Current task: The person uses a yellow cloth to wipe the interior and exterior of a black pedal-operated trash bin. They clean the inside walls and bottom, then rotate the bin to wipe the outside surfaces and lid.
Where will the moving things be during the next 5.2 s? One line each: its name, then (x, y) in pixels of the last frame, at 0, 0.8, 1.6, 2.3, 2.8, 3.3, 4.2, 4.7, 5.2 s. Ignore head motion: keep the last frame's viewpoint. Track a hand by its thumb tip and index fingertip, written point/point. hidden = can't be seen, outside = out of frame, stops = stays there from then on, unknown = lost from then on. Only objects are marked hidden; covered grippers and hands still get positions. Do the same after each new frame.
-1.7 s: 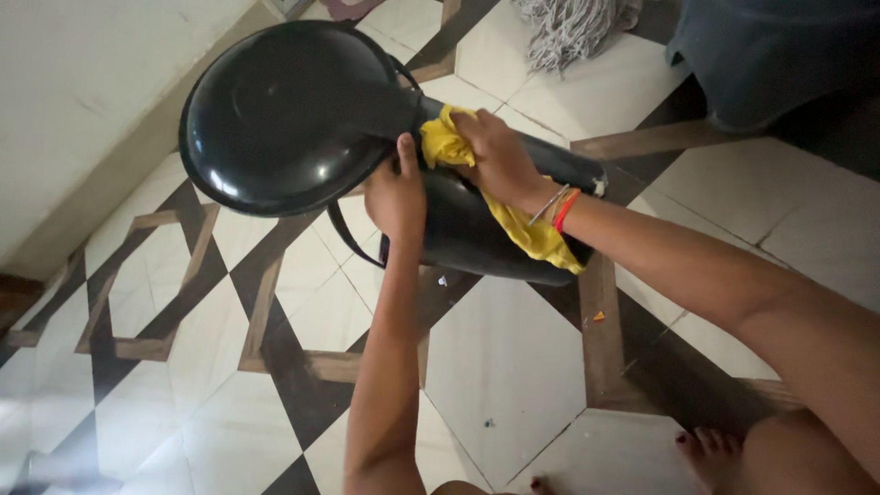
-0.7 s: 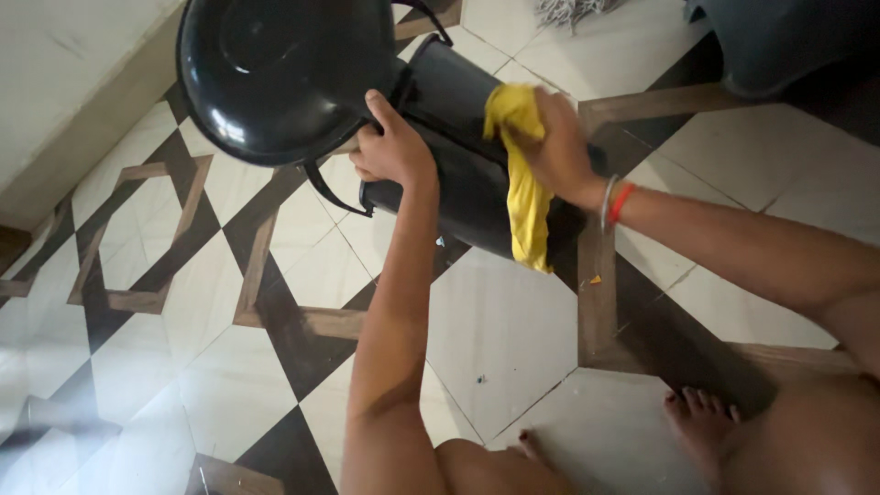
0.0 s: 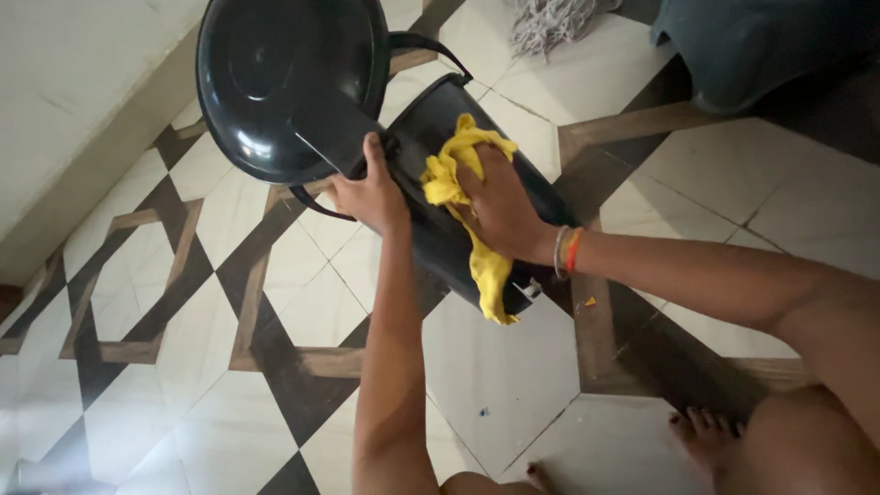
black pedal trash bin with lid: (419, 158) (412, 152) (410, 166) (398, 166) (394, 169) (402, 181) (420, 190) (422, 169) (415, 210)
yellow cloth: (465, 199) (495, 181) (512, 192) (478, 159) (432, 144) (435, 163) (439, 178) (484, 175) (421, 144)
left hand: (372, 135)/(346, 149) (380, 145)/(329, 167) (366, 155)/(313, 182) (348, 170)/(312, 205) (364, 163)/(322, 193) (367, 168)/(326, 191) (393, 155)/(370, 112) (404, 141)/(383, 139) (384, 153)/(376, 156)
right hand: (455, 205)/(454, 165) (491, 148)/(511, 123) (502, 126)/(514, 125) (463, 160)/(481, 127) (415, 149)/(428, 113) (394, 148)/(395, 99) (393, 159)/(384, 123) (475, 155)/(484, 126) (400, 157)/(406, 117)

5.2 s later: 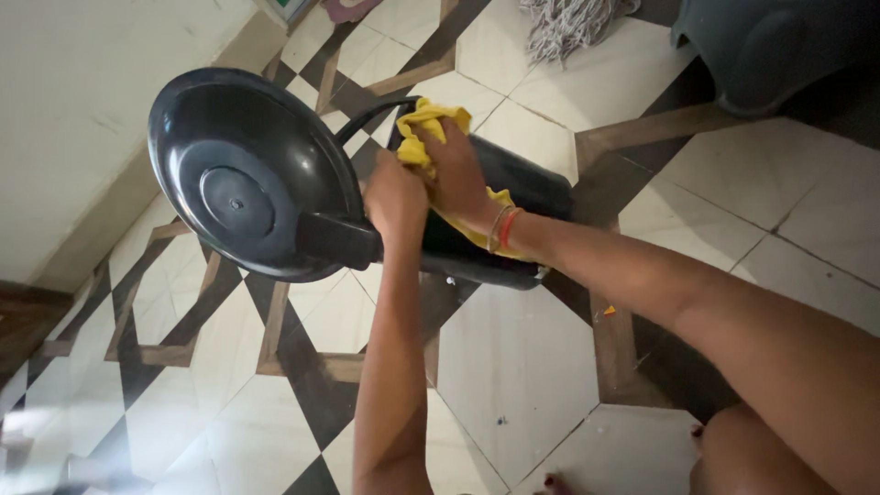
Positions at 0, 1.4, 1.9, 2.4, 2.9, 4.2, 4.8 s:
black pedal trash bin with lid: (433, 220) (430, 203) (429, 185) (456, 175) (473, 189) (468, 199) (464, 199)
yellow cloth: (437, 154) (522, 191) (460, 149) (484, 127) (558, 151) (564, 158) (514, 180)
left hand: (401, 163)/(394, 167) (398, 166)/(389, 184) (411, 168)/(406, 181) (436, 156)/(441, 170) (439, 177)/(442, 197) (431, 185)/(440, 207) (429, 183)/(438, 205)
right hand: (417, 168)/(422, 128) (495, 149)/(508, 136) (444, 162)/(444, 124) (462, 141)/(466, 110) (536, 107)/(552, 88) (531, 131)/(543, 103) (504, 178)/(492, 138)

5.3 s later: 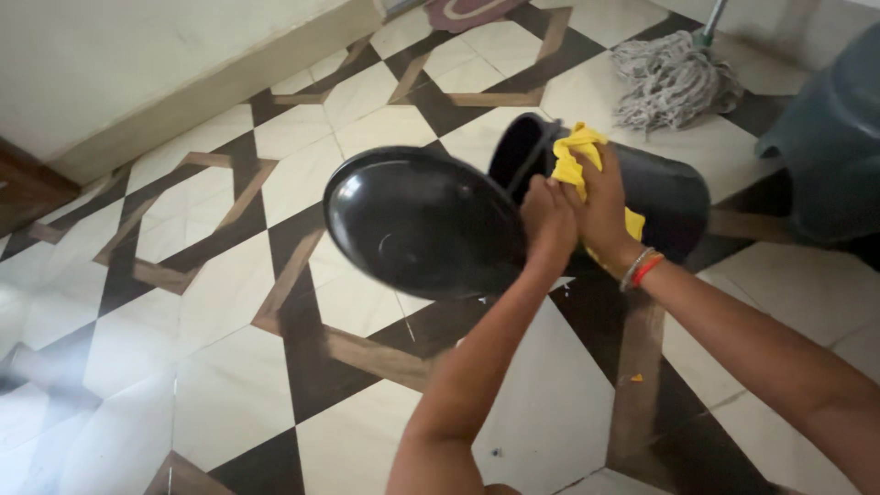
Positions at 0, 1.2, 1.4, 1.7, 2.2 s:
black pedal trash bin with lid: (557, 206) (613, 156) (626, 162) (622, 159) (594, 199)
yellow cloth: (583, 168) (696, 211) (700, 197) (692, 189) (668, 184)
left hand: (554, 177)/(554, 192) (636, 195)/(647, 133) (649, 194)/(668, 144) (648, 187)/(664, 145) (632, 175)/(620, 182)
right hand: (572, 182)/(588, 154) (714, 143)/(709, 144) (719, 130)/(707, 127) (714, 141)/(715, 129) (664, 154)/(673, 145)

